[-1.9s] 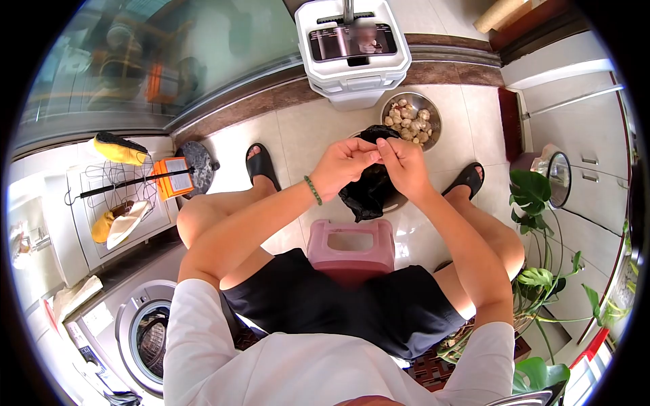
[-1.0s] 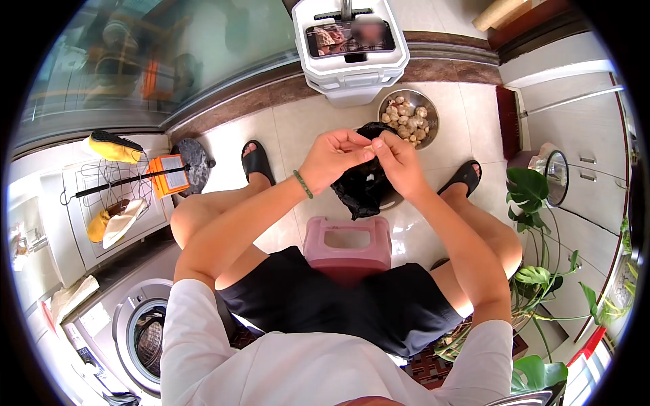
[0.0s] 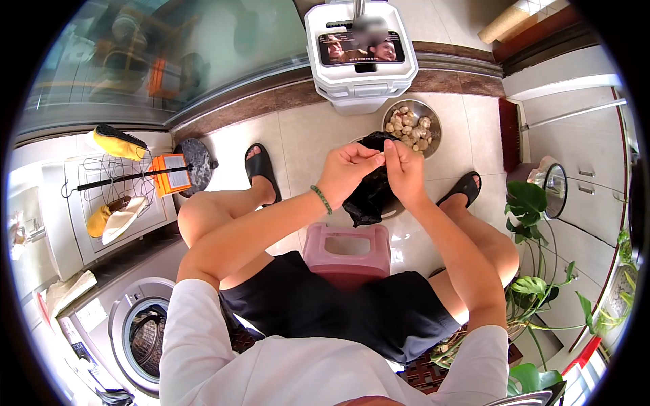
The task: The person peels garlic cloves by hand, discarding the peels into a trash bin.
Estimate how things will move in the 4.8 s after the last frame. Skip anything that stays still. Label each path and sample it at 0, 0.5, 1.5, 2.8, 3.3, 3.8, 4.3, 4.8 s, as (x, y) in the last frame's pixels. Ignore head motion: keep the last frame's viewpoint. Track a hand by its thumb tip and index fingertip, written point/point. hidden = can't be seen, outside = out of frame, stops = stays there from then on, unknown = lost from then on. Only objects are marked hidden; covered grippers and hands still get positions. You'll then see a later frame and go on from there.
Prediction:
pale garlic clove: (382, 153) (382, 155) (384, 156) (384, 152) (383, 150) (378, 140) (376, 143) (376, 150)
left hand: (380, 158)/(380, 157) (376, 157)/(378, 157) (380, 161)/(381, 160) (373, 152)/(380, 147) (377, 157)/(382, 148) (371, 143)/(377, 130) (374, 148)/(379, 136) (374, 151)/(379, 146)
right hand: (388, 143)/(390, 161) (387, 143)/(386, 162) (389, 147)/(388, 164) (390, 145)/(385, 149) (387, 143)/(384, 151) (385, 145)/(380, 139) (384, 150)/(379, 147) (387, 158)/(384, 136)

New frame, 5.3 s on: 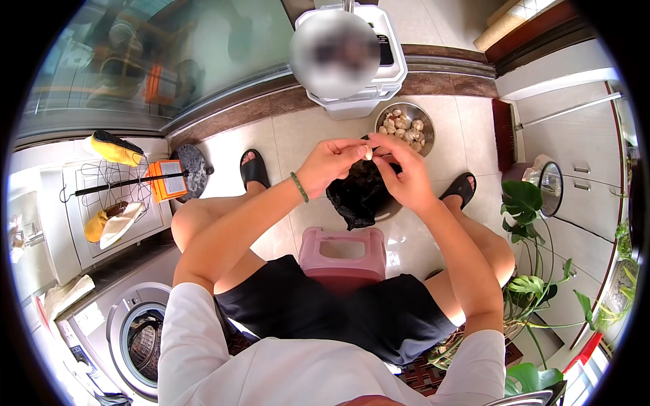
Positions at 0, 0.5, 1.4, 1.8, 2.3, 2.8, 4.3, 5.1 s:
left hand: (362, 148)/(371, 148) (364, 152)/(367, 163) (361, 158)/(370, 144) (362, 155)/(369, 141) (367, 158)/(373, 152) (370, 167)/(372, 170) (369, 161)/(370, 179) (369, 156)/(369, 178)
right hand: (377, 160)/(374, 137) (379, 160)/(374, 146) (372, 157)/(373, 148) (370, 157)/(372, 147) (373, 149)/(371, 144) (368, 152)/(373, 163) (381, 141)/(375, 165) (375, 149)/(376, 168)

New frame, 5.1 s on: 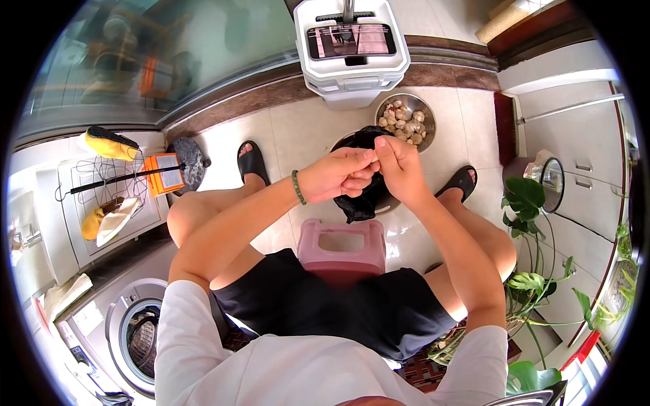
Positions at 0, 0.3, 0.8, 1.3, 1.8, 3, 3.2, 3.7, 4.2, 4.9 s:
pale garlic clove: (374, 157) (374, 158) (371, 150) (364, 153) (370, 154) (361, 161) (361, 161) (359, 159) (360, 153) (362, 152)
left hand: (370, 148)/(371, 171) (370, 152)/(370, 175) (366, 146)/(366, 171) (358, 143)/(350, 169) (373, 157)/(371, 175) (360, 165)/(351, 173) (362, 168)/(352, 175) (360, 161)/(361, 170) (360, 162)/(362, 164) (358, 160)/(366, 150)
right hand: (377, 141)/(377, 160) (376, 143)/(375, 165) (380, 139)/(374, 159) (378, 148)/(373, 144) (376, 146)/(374, 152) (374, 161)/(374, 158) (376, 161)/(375, 158) (366, 172)/(368, 156) (375, 159)/(370, 151) (386, 148)/(383, 141)

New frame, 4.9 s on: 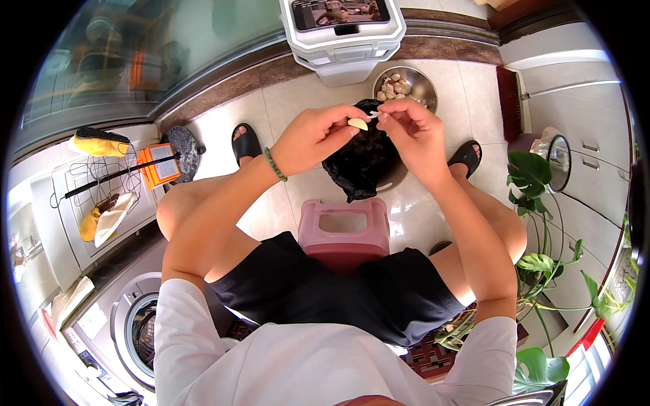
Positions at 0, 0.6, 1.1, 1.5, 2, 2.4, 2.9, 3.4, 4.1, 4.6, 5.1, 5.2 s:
pale garlic clove: (357, 124) (357, 130) (345, 136) (350, 145) (357, 150) (357, 149) (360, 133) (356, 136) (359, 135) (352, 131) stops
left hand: (353, 133)/(362, 122) (355, 139)/(353, 135) (343, 145)/(339, 138) (351, 154)/(342, 150) (356, 160)/(348, 155) (357, 158)/(349, 155) (354, 130)/(360, 148) (355, 140)/(359, 132) (355, 137)/(361, 127) (348, 134)/(350, 133) (349, 137)/(357, 134) (348, 135)/(356, 133)
right hand: (383, 119)/(380, 111) (376, 134)/(372, 131) (370, 122)/(364, 128) (522, 169)/(341, 200) (564, 333)/(370, 394) (499, 158)/(306, 230) (365, 138)/(356, 124) (364, 140)/(365, 136) (364, 133)/(364, 120) (362, 133)/(355, 122) (362, 134)/(358, 128) (362, 133)/(360, 125)

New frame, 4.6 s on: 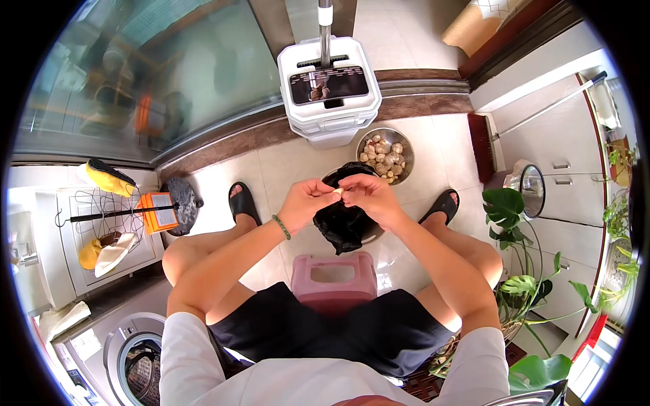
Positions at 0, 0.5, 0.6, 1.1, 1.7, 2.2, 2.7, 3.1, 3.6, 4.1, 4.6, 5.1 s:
pale garlic clove: (339, 191) (341, 192) (341, 191) (342, 189) (403, 196) hidden hidden hidden hidden hidden hidden hidden
garlic clove with pointed tip: hidden hidden hidden hidden hidden (330, 203) (353, 192) (350, 188) (343, 190) (356, 216) hidden hidden
left hand: (336, 194)/(338, 193) (337, 196)/(343, 193) (336, 195)/(342, 192) (336, 197)/(342, 190) (332, 200)/(334, 191) (329, 205)/(344, 193) (354, 197)/(362, 173) (347, 186)/(355, 177) (343, 186)/(361, 184) (360, 222)/(372, 212) (345, 200)/(367, 190) (326, 176)/(335, 183)
right hand: (347, 193)/(341, 184) (347, 193)/(344, 189) (347, 193)/(345, 186) (347, 194)/(345, 184) (403, 187)/(402, 185) (407, 176)/(406, 181) (378, 184)/(376, 180) (360, 198)/(362, 193) (399, 168)/(381, 181) (404, 181)/(367, 189) (388, 183)/(344, 188) (357, 199)/(362, 187)

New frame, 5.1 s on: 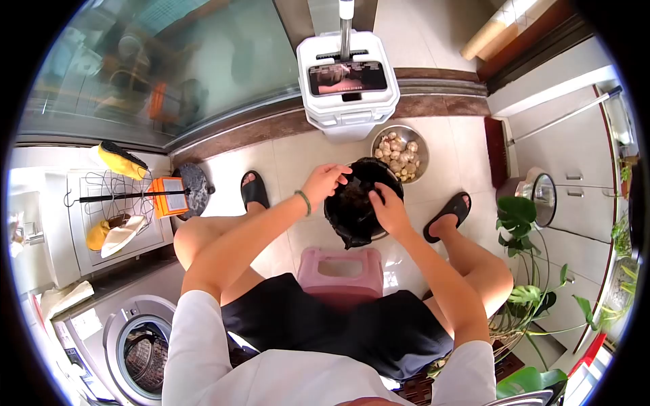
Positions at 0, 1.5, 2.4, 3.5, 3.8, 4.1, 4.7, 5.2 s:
left hand: (341, 170)/(349, 177) (362, 186)/(364, 182) (366, 195)/(368, 195) (357, 182)/(361, 184) (359, 192)/(362, 189) stops
right hand: (370, 194)/(376, 183) (383, 181)/(383, 172) outside/(465, 405) (368, 194)/(369, 190) (364, 202)/(367, 198) stops

